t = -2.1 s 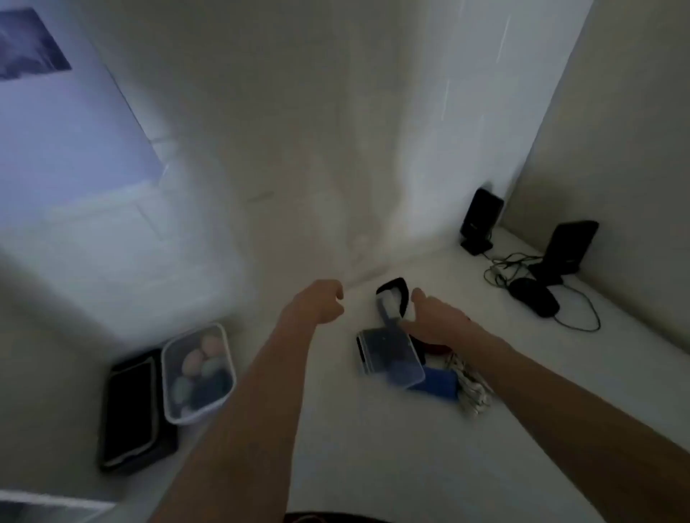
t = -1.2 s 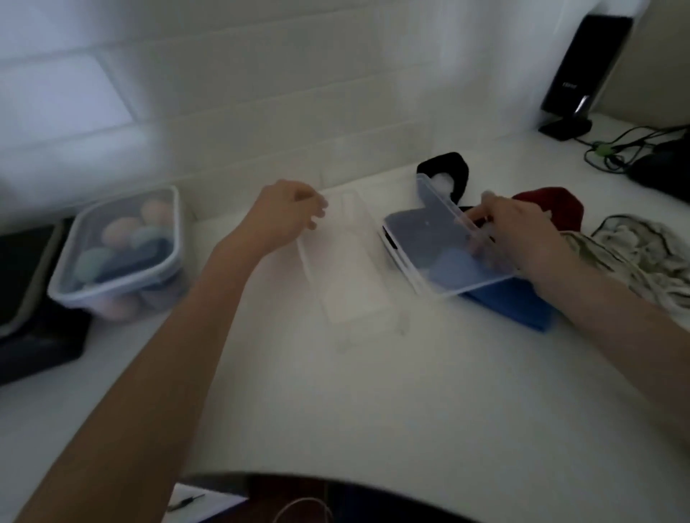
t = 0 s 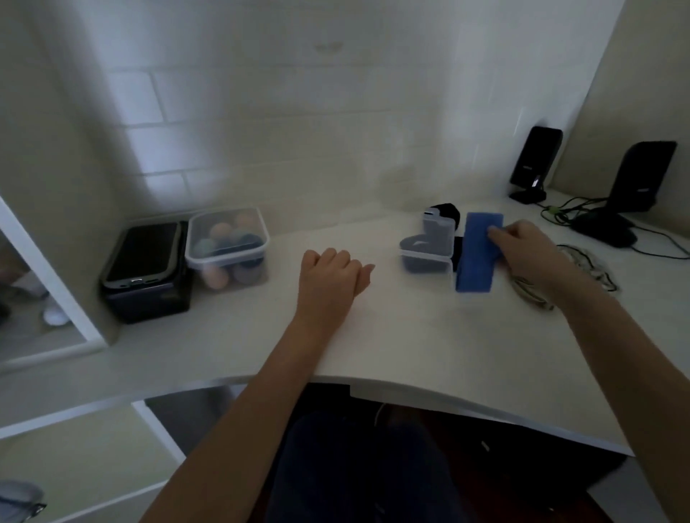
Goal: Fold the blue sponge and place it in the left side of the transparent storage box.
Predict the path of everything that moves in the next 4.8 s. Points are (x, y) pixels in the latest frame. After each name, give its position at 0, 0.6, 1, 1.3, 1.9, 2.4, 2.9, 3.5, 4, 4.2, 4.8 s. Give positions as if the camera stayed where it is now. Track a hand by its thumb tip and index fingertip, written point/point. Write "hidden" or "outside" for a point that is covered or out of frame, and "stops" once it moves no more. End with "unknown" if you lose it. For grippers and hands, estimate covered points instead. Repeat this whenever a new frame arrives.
blue spongy band: (479, 252) (370, 208) (366, 208) (366, 196) (346, 215) (361, 224) (360, 222) (363, 233) (336, 278) stops
left hand: (362, 252)/(343, 279) (332, 205)/(334, 231) (361, 234)/(360, 216) (359, 221)/(340, 206) (341, 212)/(345, 204) (346, 233)/(359, 216) (344, 224)/(359, 198) (365, 235)/(362, 232) (319, 242)/(338, 242) (318, 248)/(337, 244) (323, 246)/(342, 249)
right hand: (487, 225)/(491, 242) (380, 195)/(383, 199) (361, 221)/(359, 203) (363, 205)/(362, 195) (352, 231)/(345, 220) (354, 219)/(364, 203) (356, 221)/(366, 206) (357, 214)/(355, 215) (337, 266)/(338, 262) (338, 279)/(333, 264) (332, 287)/(329, 272)

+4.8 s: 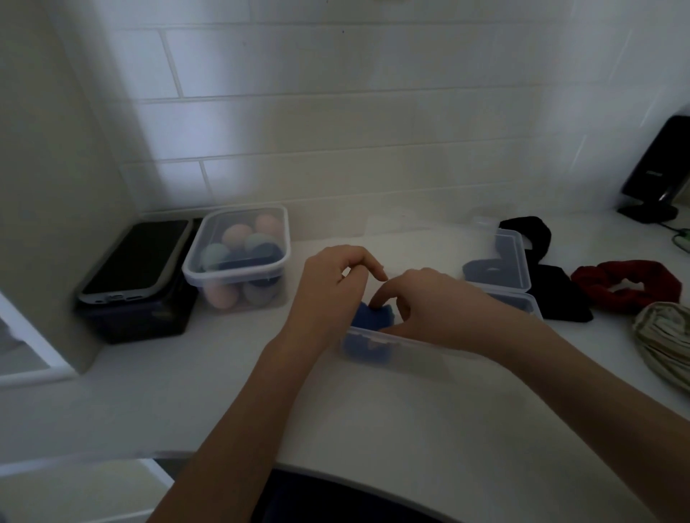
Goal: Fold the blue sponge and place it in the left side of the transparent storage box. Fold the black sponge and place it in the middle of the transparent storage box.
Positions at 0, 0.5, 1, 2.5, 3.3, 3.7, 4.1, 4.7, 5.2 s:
black spongy band: (516, 276) (516, 276) (516, 276) (540, 236) (453, 229) (427, 226) (435, 227) (420, 232) (423, 234)
left hand: (358, 270)/(383, 277) (365, 274)/(384, 279) (357, 266)/(385, 278) (356, 271)/(385, 280) (466, 238)/(457, 208) (422, 218)/(430, 199) (422, 228)/(445, 213) (426, 228)/(438, 216) (437, 231)/(440, 210)
right hand: (364, 329)/(363, 303) (365, 322)/(358, 292) (472, 223)/(470, 228) (527, 230)/(537, 225) (431, 214)/(431, 204) (429, 225)/(435, 217) (425, 219)/(453, 213) (424, 218)/(440, 202) (426, 197)/(436, 204)

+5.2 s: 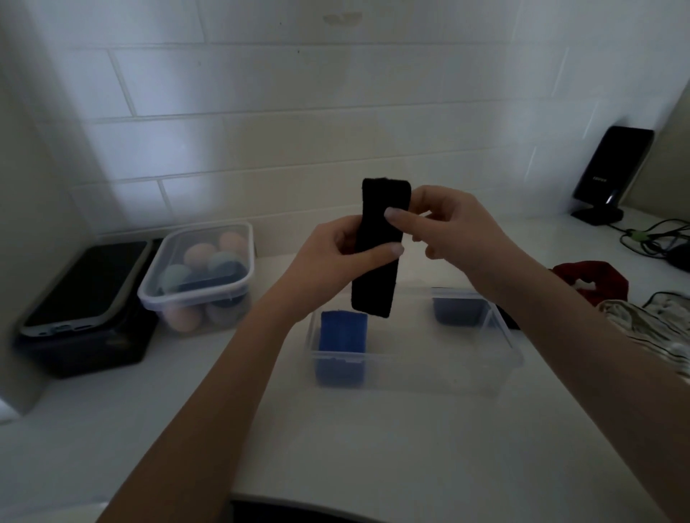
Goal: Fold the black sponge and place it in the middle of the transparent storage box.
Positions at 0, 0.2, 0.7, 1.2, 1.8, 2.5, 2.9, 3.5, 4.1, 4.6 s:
black spongy band: (379, 247) (381, 247) (402, 247) (396, 233) (373, 242) (389, 248) (384, 258) (398, 297) (383, 347) (383, 349)
left hand: (396, 243)/(398, 222) (372, 213)/(389, 219) (399, 251)/(409, 240) (388, 238)/(398, 237) (361, 223)/(387, 217) (394, 274)/(394, 229) (395, 276)/(385, 236) (373, 309)/(370, 268) (347, 323)/(357, 309) (350, 318)/(362, 312)
right hand: (384, 210)/(394, 216) (386, 201)/(391, 213) (397, 198)/(404, 176) (391, 220)/(388, 187) (395, 234)/(358, 204) (375, 233)/(372, 220) (380, 222)/(384, 239) (395, 272)/(393, 261) (383, 317)/(381, 315) (370, 346)/(372, 318)

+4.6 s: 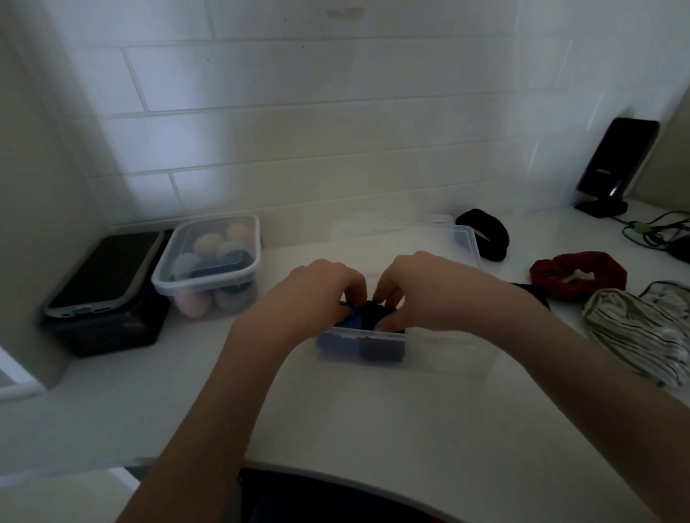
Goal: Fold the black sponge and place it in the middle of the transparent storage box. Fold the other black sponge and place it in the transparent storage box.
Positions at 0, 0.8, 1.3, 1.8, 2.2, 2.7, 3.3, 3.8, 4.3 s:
blue spongy band: (341, 338) (343, 349) (356, 363) stops
black spongy band: (382, 332) (384, 339) (390, 342) (393, 346) (396, 348) (397, 345) (403, 336) stops
black spongy band: (529, 294) (529, 294) (529, 294) (529, 294) (497, 304) (509, 257) (405, 247) (388, 233) (387, 250)
left hand: (351, 305)/(363, 299) (368, 297)/(377, 291) (376, 323)/(372, 314) (384, 315)/(407, 316) (396, 324)/(401, 319) (395, 321)/(400, 315) (409, 256)/(405, 237) (384, 234)/(391, 224) (363, 230)/(381, 226)
right hand: (370, 330)/(373, 305) (364, 348)/(365, 321) (413, 266)/(421, 271) (481, 254)/(469, 253) (473, 308)/(477, 289) (463, 236)/(469, 241) (398, 227)/(388, 224) (396, 232)/(377, 213) (409, 234)/(388, 234)

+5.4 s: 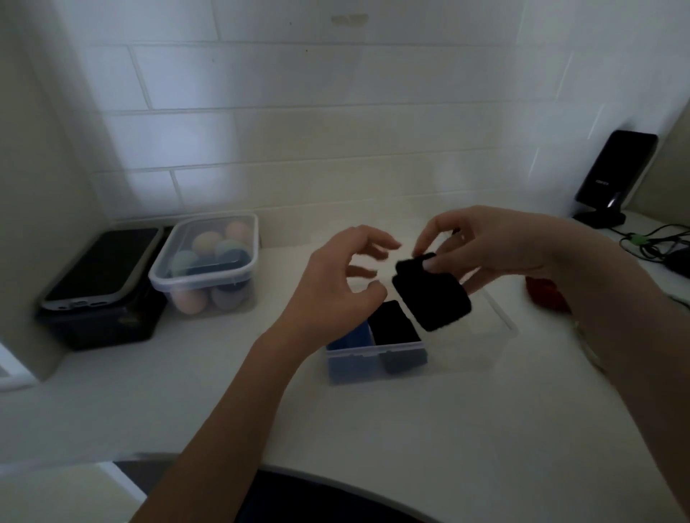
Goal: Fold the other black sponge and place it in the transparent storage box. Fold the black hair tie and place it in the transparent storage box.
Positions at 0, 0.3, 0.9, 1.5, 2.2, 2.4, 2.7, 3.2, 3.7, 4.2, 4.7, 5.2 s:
black spongy band: (397, 339) (400, 346) (387, 343) (388, 344) (389, 354) (394, 355) (398, 349) (399, 350) (404, 351) (397, 333) stops
black spongy band: (432, 293) (443, 329) (431, 337) (424, 336) (426, 334) (433, 332) stops
black hair tie: (487, 235) (487, 235) (487, 235) (487, 235) (487, 235) (487, 235) (487, 235) (501, 244) (511, 256) hidden (437, 214) (440, 228)
left hand: (377, 281)/(399, 249) (394, 310)/(408, 305) (385, 305)/(376, 295) (379, 320)/(390, 310) (399, 331)/(402, 320) (402, 335)/(411, 320) (403, 335)/(411, 320) (402, 336)/(412, 320) (404, 334)/(413, 319) (402, 291)/(407, 274) (403, 229)/(409, 211) (423, 253)/(433, 247)
right hand: (425, 271)/(417, 263) (432, 307)/(431, 298) (415, 312)/(426, 306) (415, 315)/(412, 304) (410, 334)/(401, 317) (425, 250)/(427, 264) (477, 271)/(474, 237) (496, 269)/(502, 264) (479, 271)/(488, 262) (465, 206)/(466, 215) (425, 195)/(408, 215) (415, 198)/(416, 208)

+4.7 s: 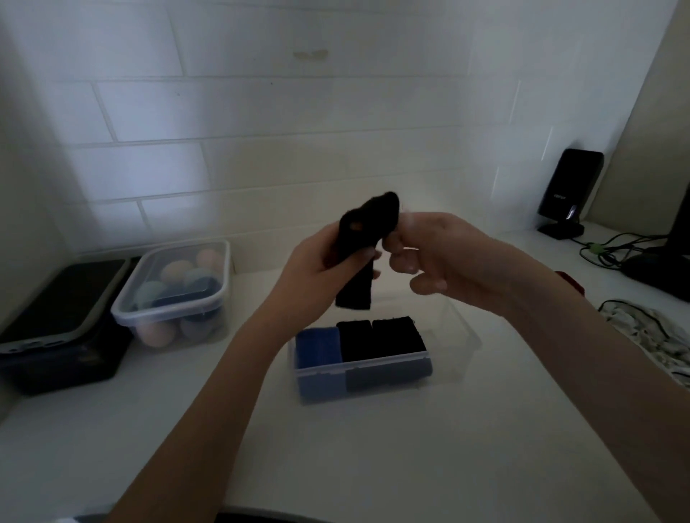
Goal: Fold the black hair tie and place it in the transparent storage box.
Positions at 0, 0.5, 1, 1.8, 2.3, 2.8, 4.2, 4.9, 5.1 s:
black hair tie: (364, 247) (363, 262) (344, 261) (333, 277) (328, 280) (324, 276) (402, 348) (397, 353) (398, 353)
left hand: (369, 251)/(374, 233) (387, 274)/(398, 267) (381, 276)/(387, 263) (352, 251)/(375, 250) (381, 272)/(376, 240) (376, 279)/(345, 261) (389, 340)/(417, 343) stops
right hand: (383, 219)/(370, 238) (377, 221)/(378, 231) (365, 257)/(357, 242) (364, 260)/(343, 230) (394, 249)/(365, 245) (369, 236)/(356, 271) (424, 322)/(429, 311) (437, 341)/(412, 331) (427, 335)/(412, 327)

